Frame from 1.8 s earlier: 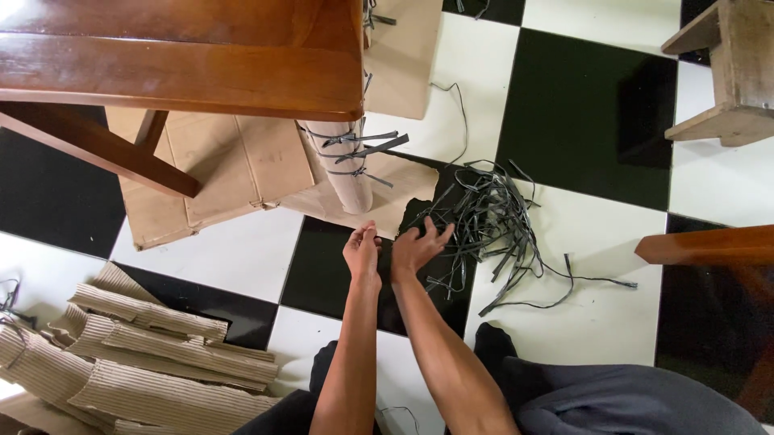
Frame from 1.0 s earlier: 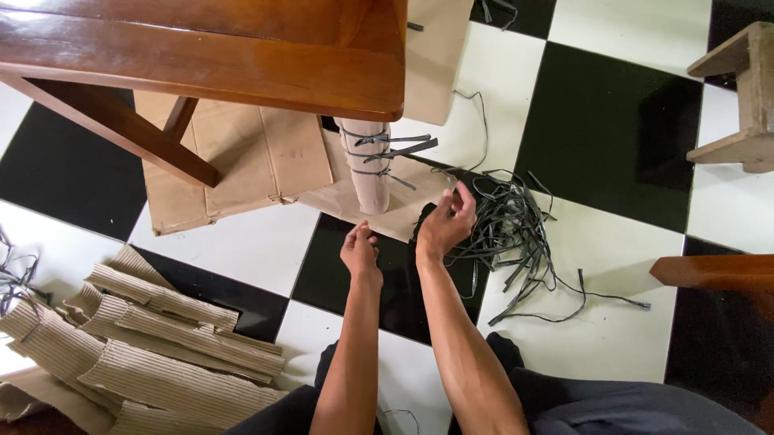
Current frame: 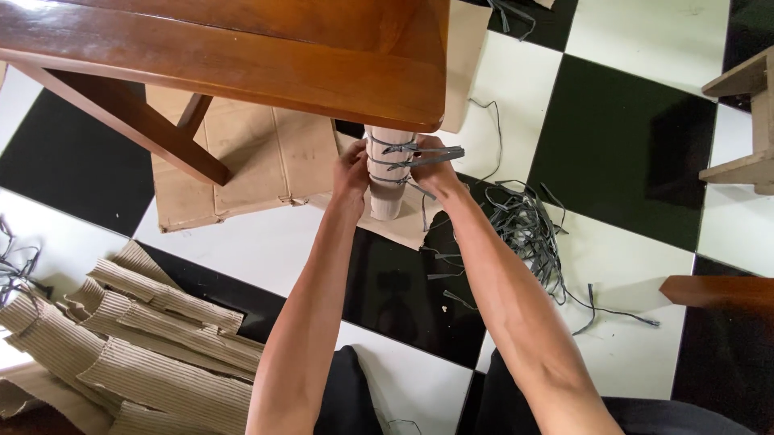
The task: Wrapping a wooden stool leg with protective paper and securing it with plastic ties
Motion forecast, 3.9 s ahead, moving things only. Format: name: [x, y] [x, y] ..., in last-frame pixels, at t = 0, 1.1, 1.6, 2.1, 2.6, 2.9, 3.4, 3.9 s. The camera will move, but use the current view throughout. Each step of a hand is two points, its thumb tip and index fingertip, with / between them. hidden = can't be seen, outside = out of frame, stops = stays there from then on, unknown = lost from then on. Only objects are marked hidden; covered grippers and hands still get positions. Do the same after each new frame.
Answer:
dark grey plastic tie: [422, 205] [353, 196] [391, 228] [374, 228] [381, 223] [383, 214] stops
left hand: [370, 147]/[377, 144] [317, 196]/[308, 191] [340, 202]/[332, 199] [362, 233]/[356, 235] [363, 232]/[348, 235] [375, 233]/[375, 227] [381, 215]/[381, 213] [382, 206]/[375, 218]
right hand: [401, 148]/[397, 153] [408, 207]/[402, 202] [407, 216]/[401, 197] [393, 218]/[383, 208] [395, 214]/[392, 213] [387, 218]/[386, 216] [385, 218]/[381, 217] [391, 218]/[385, 230]

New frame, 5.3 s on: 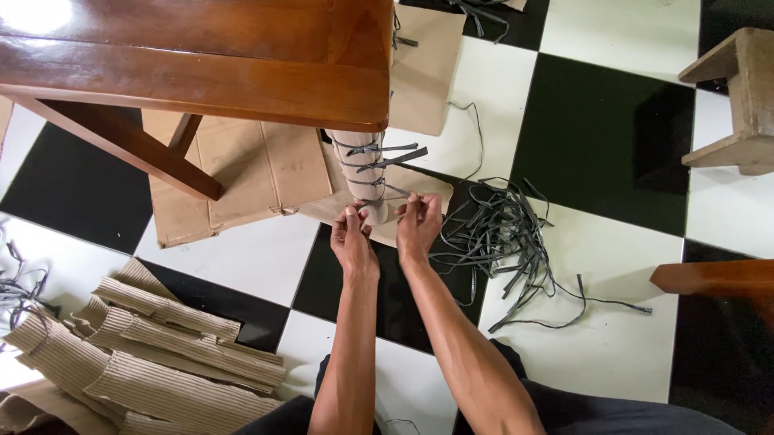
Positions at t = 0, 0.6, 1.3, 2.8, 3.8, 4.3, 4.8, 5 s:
left hand: [351, 208]/[354, 209] [348, 207]/[352, 209] [343, 207]/[346, 208] [375, 204]/[377, 208] [378, 202]/[378, 209] [377, 203]/[379, 208] [380, 206]/[377, 205] [382, 207]/[378, 200]
right hand: [415, 192]/[414, 200] [394, 201]/[402, 177] [389, 197]/[386, 203] [384, 209]/[375, 213] [385, 207]/[380, 213] [385, 199]/[380, 211] stops

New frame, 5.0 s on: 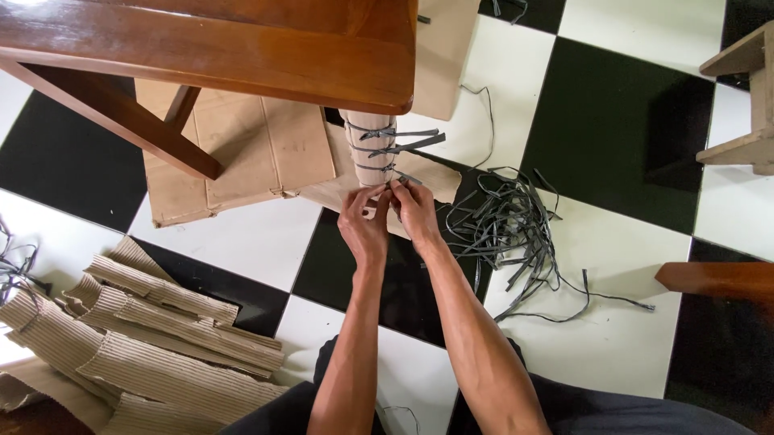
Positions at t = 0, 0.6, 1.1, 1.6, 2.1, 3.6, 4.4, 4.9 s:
dark grey plastic tie: hidden hidden hidden [425, 227] [421, 241] [415, 200] [367, 215] [377, 209]
left hand: [388, 192]/[384, 184] [375, 188]/[377, 193] [477, 231]/[470, 232] [405, 227]/[403, 226] [400, 226]/[400, 224] [360, 178]/[365, 169] [369, 232]/[375, 232] [381, 226]/[384, 235]
right hand: [393, 181]/[389, 198] [401, 177]/[396, 182] [456, 235]/[447, 238] [440, 229]/[443, 218] [441, 236]/[452, 221] [396, 176]/[392, 175] [398, 219]/[386, 203] [387, 207]/[385, 207]

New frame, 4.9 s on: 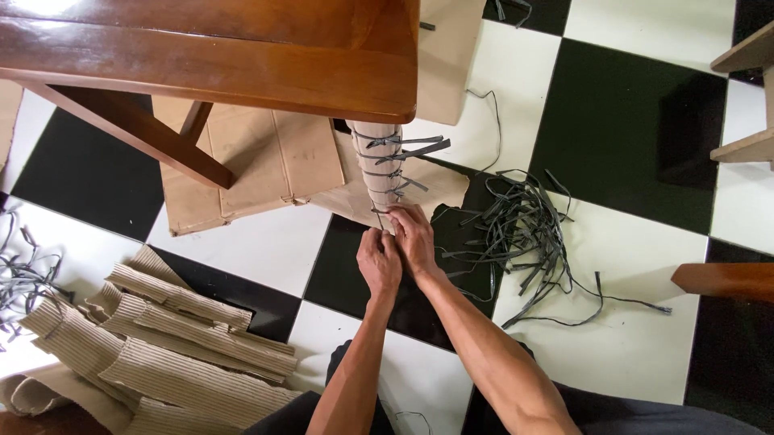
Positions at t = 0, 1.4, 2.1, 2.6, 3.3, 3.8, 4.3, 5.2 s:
dark grey plastic tie: [380, 214] [389, 206] [392, 204] stops
left hand: [384, 231]/[387, 239] [385, 212]/[384, 218] [368, 213]/[369, 217] [362, 212]/[363, 214] [363, 206]/[366, 210] [386, 205]/[389, 210] [392, 204]/[391, 203] [397, 202]/[396, 201]
right hand: [390, 212]/[387, 211] [393, 212]/[388, 214] [419, 199]/[412, 208] [421, 191]/[411, 193] [407, 195]/[405, 203] [405, 192]/[401, 203] [407, 200]/[400, 209] [405, 200]/[408, 195]

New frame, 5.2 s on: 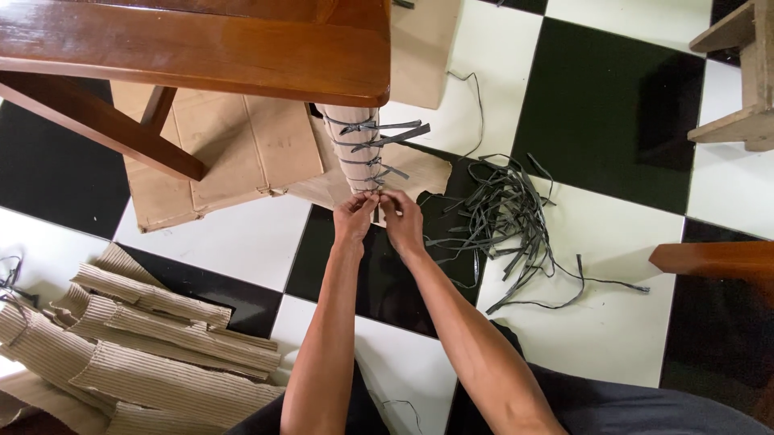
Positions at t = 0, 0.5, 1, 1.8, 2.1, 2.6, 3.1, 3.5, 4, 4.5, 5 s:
right hand: [387, 195]/[390, 189] [380, 197]/[380, 200] [381, 201]/[382, 203] [382, 199]/[375, 204] [383, 197]/[379, 199] [378, 194]/[377, 198] [381, 190]/[382, 197] [382, 189]/[382, 195] [381, 194]/[379, 195] [393, 184]/[391, 193] [410, 174]/[407, 177]

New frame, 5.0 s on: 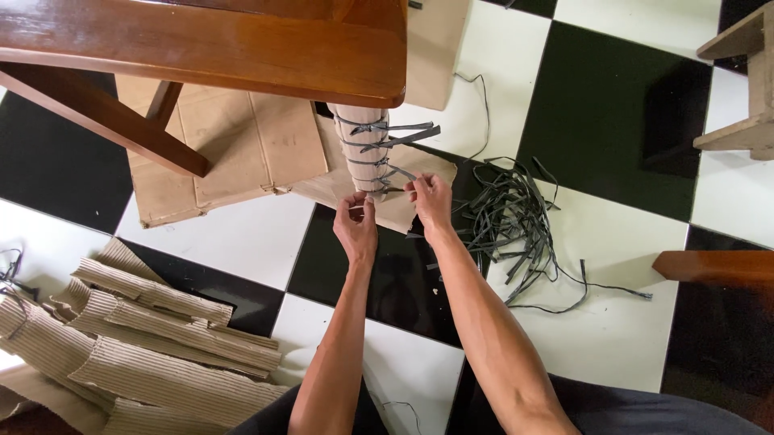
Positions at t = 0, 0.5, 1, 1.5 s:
left hand: [368, 201]/[368, 197] [376, 191]/[369, 197] [372, 196]/[370, 197] [388, 213]/[390, 218]
right hand: [413, 177]/[411, 180] [394, 192]/[390, 187] [396, 188]/[394, 191] [449, 138]/[447, 144]

